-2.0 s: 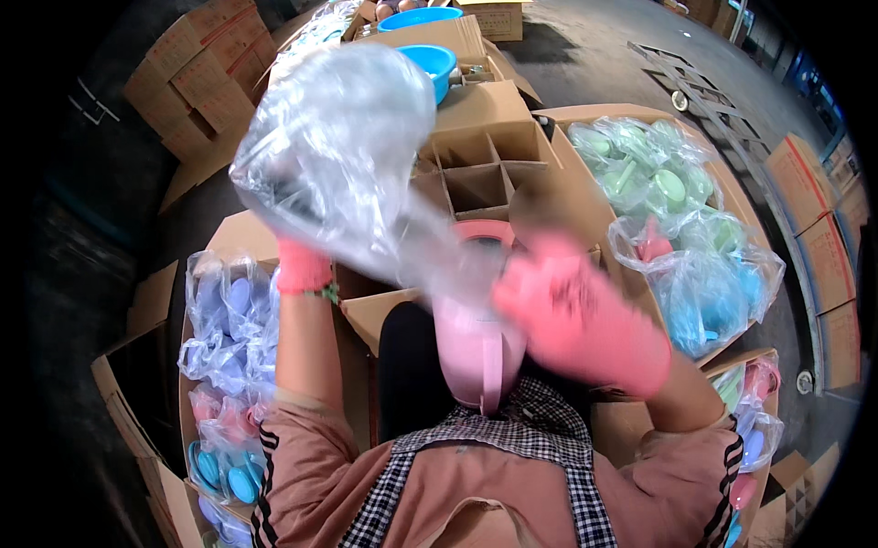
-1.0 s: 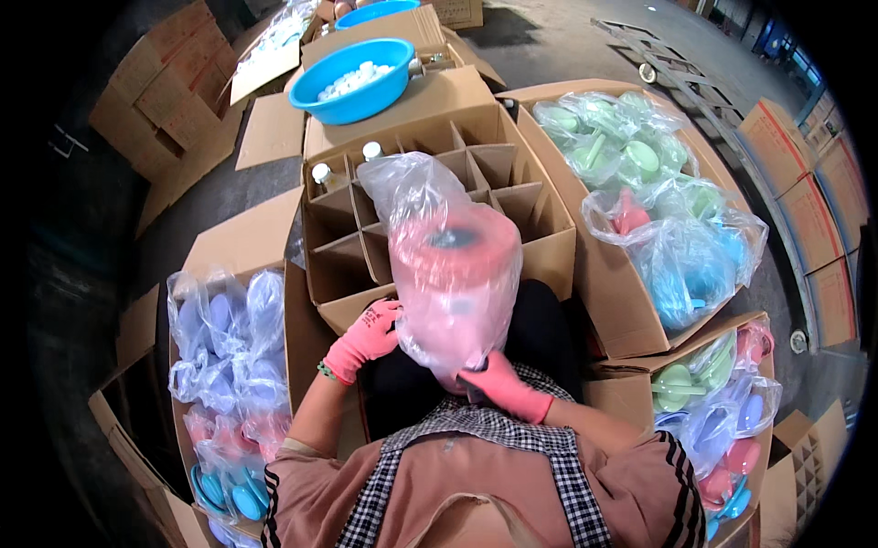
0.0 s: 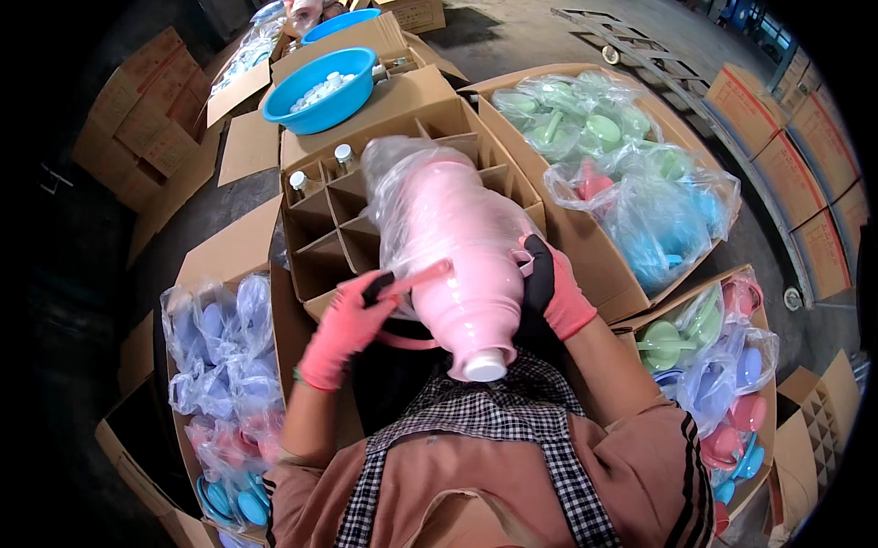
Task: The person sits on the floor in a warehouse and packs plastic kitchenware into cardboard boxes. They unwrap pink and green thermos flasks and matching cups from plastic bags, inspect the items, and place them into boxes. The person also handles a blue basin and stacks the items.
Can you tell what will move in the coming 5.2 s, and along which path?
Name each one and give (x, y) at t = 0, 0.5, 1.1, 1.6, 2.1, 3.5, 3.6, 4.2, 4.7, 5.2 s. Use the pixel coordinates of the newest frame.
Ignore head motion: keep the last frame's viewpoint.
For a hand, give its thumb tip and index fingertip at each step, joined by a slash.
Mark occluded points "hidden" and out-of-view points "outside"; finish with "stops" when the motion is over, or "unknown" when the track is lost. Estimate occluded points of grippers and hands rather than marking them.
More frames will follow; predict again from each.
pink thermos flask: (456, 260) (438, 336) (393, 357) (400, 336) (416, 344) (411, 314) (414, 306) (408, 303) (473, 162) (699, 114)
clear plastic bag: (425, 212) (429, 277) (426, 290) (432, 307) (421, 309) (421, 309) (421, 309) (421, 309) (475, 131) (705, 119)
green thermos flask: (663, 164) (663, 164) (663, 164) (663, 164) (663, 164) (663, 164) (663, 164) (649, 176) (650, 177) (660, 174)
left hand: (391, 306)/(388, 286) (316, 375)/(315, 332) (248, 402)/(278, 355) (246, 365)/(295, 325) (264, 371)/(306, 351) (334, 277)/(348, 274) (356, 259)/(367, 259) (365, 233)/(371, 236) (390, 41)/(396, 50) outside/(639, 12)
right hand: (522, 243)/(509, 251) (481, 381)/(491, 322) (454, 368)/(455, 334) (471, 350)/(472, 302) (478, 256)/(475, 198) (617, 205)/(615, 210) (617, 222)/(620, 224) (657, 182)/(680, 171) (650, 177)/(664, 171) (679, 179)/(670, 171)

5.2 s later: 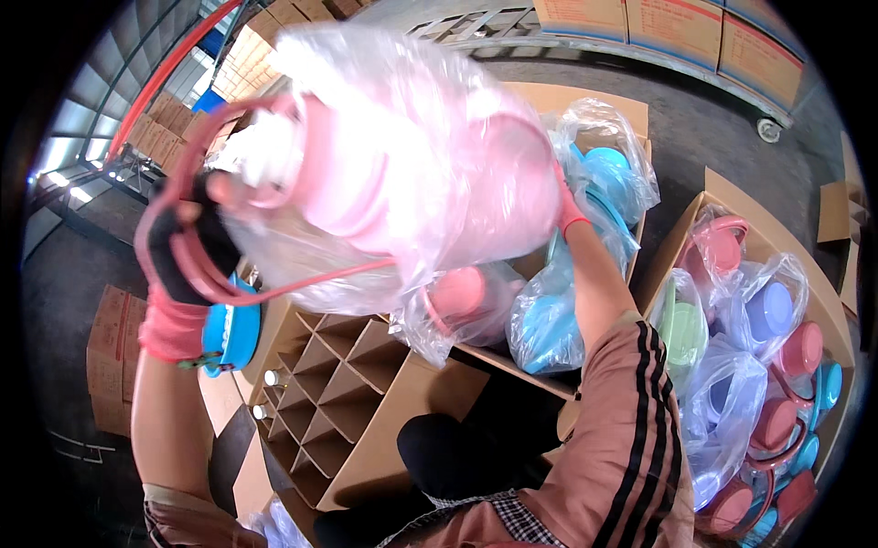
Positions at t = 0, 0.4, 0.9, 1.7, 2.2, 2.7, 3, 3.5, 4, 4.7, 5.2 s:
pink thermos flask: (398, 171) (396, 218) (492, 248) stops
clear plastic bag: (418, 158) (385, 207) (508, 236) (497, 267) stops
pink cup lid: (796, 497) (796, 497) (796, 497) (796, 497) (797, 482) (812, 380) (439, 482) (378, 454) (484, 220) stops
green thermos flask: (517, 188) (526, 175) (517, 163) stops
left hand: (168, 214)/(206, 185) (250, 201)/(272, 204) (475, 235)/(460, 229) (447, 464)/(442, 440) (468, 461)/(457, 443) (469, 470)/(464, 442) (419, 498)/(422, 432) (373, 468)/(395, 427) (445, 461)/(431, 439) stops
right hand: (548, 162)/(535, 159) (530, 175)/(533, 180) (517, 181)/(527, 167) (474, 322)/(483, 278) (811, 449)/(820, 452) (831, 384)/(834, 375) (485, 439)/(473, 432) (411, 496)/(401, 405) (488, 211)/(508, 176) (480, 224)/(503, 185) (490, 225)/(513, 182)

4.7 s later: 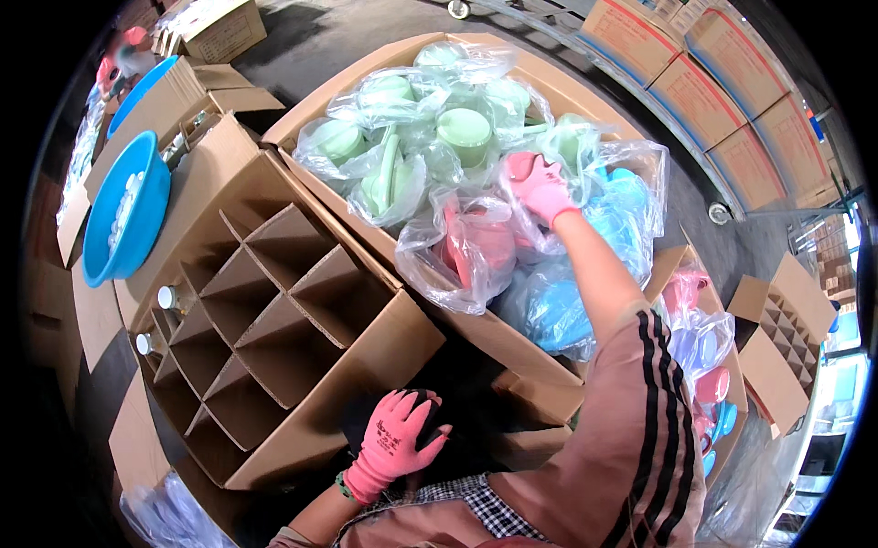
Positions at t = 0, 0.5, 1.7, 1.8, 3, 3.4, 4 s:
green thermos flask: (572, 142) (572, 142) (603, 165) (653, 163) outside (274, 527) (250, 514)
clear plastic bag: (576, 145) (576, 145) (591, 142) (613, 169) (598, 209) stops
left hand: (444, 433)/(434, 407) (450, 430)/(441, 406) (418, 429)/(406, 411) (423, 424)/(409, 405) outside outside outside
right hand: (508, 180)/(540, 155) (514, 185)/(549, 157) (628, 160)/(643, 134) (710, 106)/(724, 86) outside/(267, 538) (393, 441)/(372, 448) (356, 520)/(342, 473)

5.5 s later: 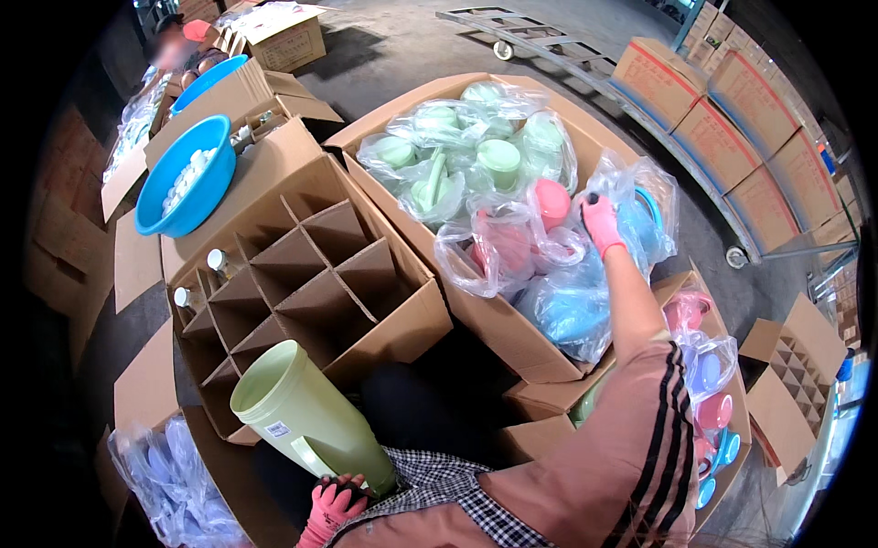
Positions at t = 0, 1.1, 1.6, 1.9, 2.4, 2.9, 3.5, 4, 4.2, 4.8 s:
green thermos flask: (313, 422) (362, 479) (326, 409) stops
clear plastic bag: (610, 192) (211, 349) (218, 404) (256, 492) outside (317, 479) (302, 508) (267, 431) (234, 437) (220, 459)
green thermos base with black center: hidden hidden hidden hidden hidden hidden (405, 472) (381, 417) (350, 413) (250, 442)
left hand: (358, 500)/(360, 501) (248, 455)/(263, 428) (310, 503)/(303, 470) unknown

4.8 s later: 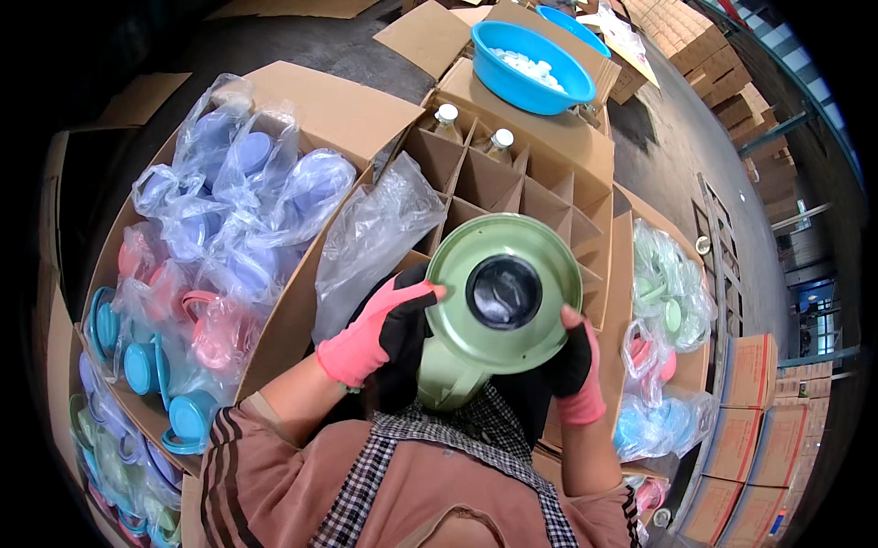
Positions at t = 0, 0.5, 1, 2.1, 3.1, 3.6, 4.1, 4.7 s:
green thermos base with black center: (503, 292) (514, 175) (451, 178) (453, 180) (409, 147) (399, 219) (510, 200) (513, 256)
silver glass thermos liner: (498, 149) (498, 149) (498, 149) (507, 133) (532, 170) (512, 234) (512, 267) hidden
left hand: (442, 291)/(458, 269) (490, 196)/(492, 171) (446, 189)/(435, 182) (426, 209)/(425, 197) (454, 154)/(472, 153) (412, 210)/(443, 215) (469, 168)/(473, 134) (477, 233)/(482, 228)
right hand: (568, 309)/(543, 290) (511, 213)/(513, 152) (494, 131)/(507, 147) (518, 125)/(530, 110) (567, 221)/(545, 211) (533, 270)/(541, 226) (608, 194)/(555, 191) (563, 254)/(537, 243)

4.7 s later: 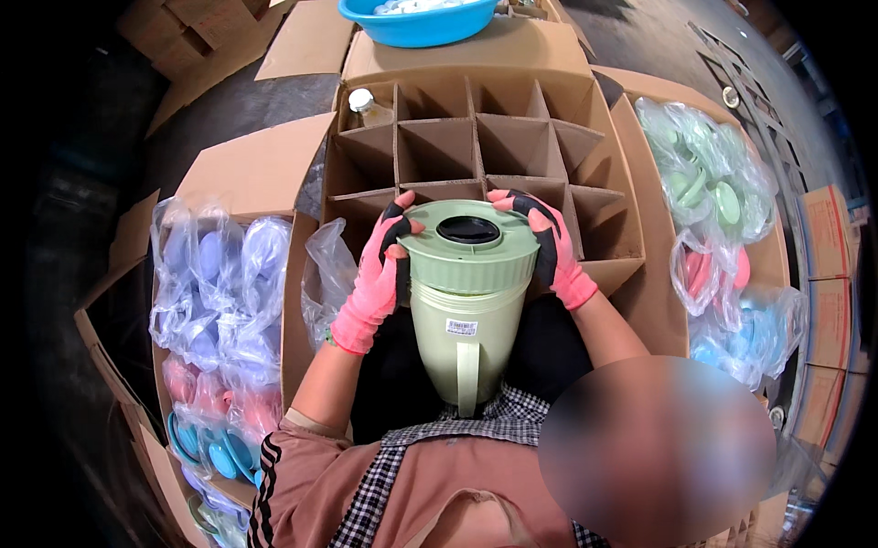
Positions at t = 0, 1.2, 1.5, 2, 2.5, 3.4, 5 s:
green thermos flask: (466, 329) (475, 331) (464, 327) (464, 343) (468, 378) (465, 373) (479, 362)
clear plastic bag: (328, 281) (328, 281) (328, 281) (328, 281) (328, 281) (328, 281) (390, 95)
green thermos base with black center: (468, 241) (475, 248) (466, 242) (466, 262) (503, 332) (507, 321) (485, 290)
left hand: (399, 246)/(420, 224) (458, 304)/(438, 236) (392, 222)/(402, 205) (410, 241)/(421, 212) (444, 314)/(464, 254) (445, 304)/(464, 254) (304, 165)/(298, 128)
right hand: (532, 207)/(500, 203) (568, 183)/(531, 176) (562, 193)/(540, 195) (519, 221)/(498, 218) (515, 343)/(516, 334) (508, 345)/(507, 327) (590, 210)/(582, 198)

